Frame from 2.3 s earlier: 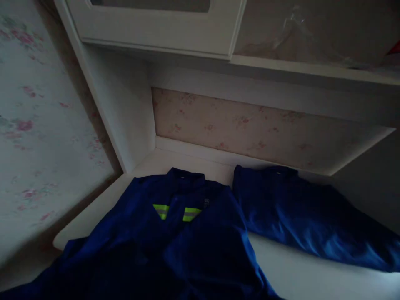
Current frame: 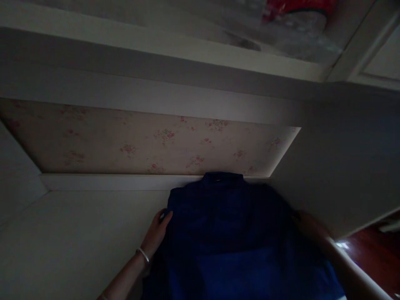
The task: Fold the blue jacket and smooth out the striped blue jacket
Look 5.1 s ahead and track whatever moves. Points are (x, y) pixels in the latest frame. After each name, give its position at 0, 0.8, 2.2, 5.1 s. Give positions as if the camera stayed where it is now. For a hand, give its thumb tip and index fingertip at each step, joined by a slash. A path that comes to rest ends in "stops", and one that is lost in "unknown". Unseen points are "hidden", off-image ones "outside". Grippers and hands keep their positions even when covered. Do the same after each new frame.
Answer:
blue jacket with reflective stripes: (231, 242) (235, 253) (235, 253) outside
left hand: (171, 210)/(167, 208) (191, 299)/(197, 261) outside outside
right hand: (293, 214)/(292, 214) (276, 249)/(273, 234) outside outside/(179, 294)

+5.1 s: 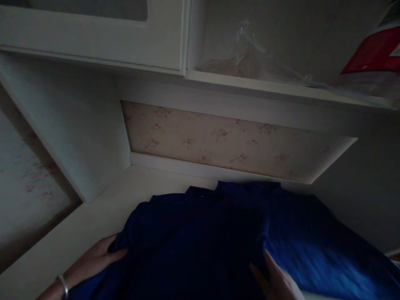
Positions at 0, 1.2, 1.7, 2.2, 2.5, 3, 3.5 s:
blue jacket with reflective stripes: (188, 250) (135, 271) (135, 271) (136, 262) (126, 262) (135, 259) (145, 255)

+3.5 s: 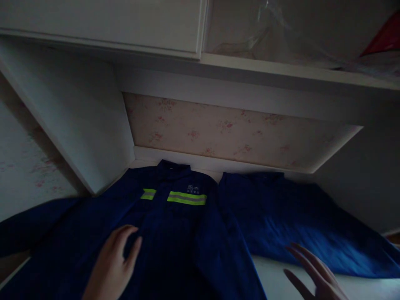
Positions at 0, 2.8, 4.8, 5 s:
blue jacket with reflective stripes: (159, 242) (151, 216) (144, 242) (143, 242)
right hand: (287, 271)/(284, 248) (215, 184)/(209, 186) (140, 235)/(143, 209) (143, 217)/(143, 215)

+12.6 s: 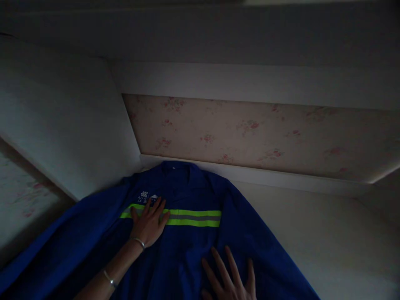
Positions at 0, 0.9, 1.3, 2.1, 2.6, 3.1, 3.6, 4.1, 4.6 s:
blue jacket with reflective stripes: (166, 246) (166, 246) (181, 245) (177, 253) (176, 250) (177, 249) (176, 249) (176, 249) (173, 254)
left hand: (168, 213)/(165, 201) (203, 225)/(202, 226) (218, 240)/(205, 252) (218, 243)/(204, 256) (219, 245)/(206, 258) stops
right hand: (203, 283)/(200, 255) (219, 245)/(213, 245) (277, 242)/(283, 266) (260, 246)/(273, 267) (256, 247)/(273, 270) (256, 248)/(272, 270) (256, 248)/(272, 270) (256, 249)/(272, 270) (256, 256)/(258, 263)

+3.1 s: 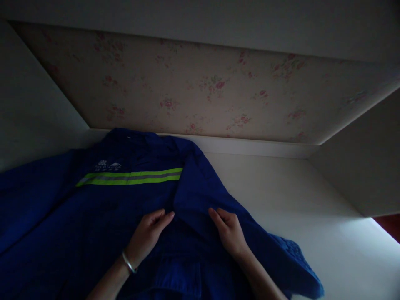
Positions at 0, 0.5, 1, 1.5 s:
right hand: (210, 210)/(222, 225) (210, 209)/(223, 225) (210, 210)/(223, 226) (207, 217)/(211, 222)

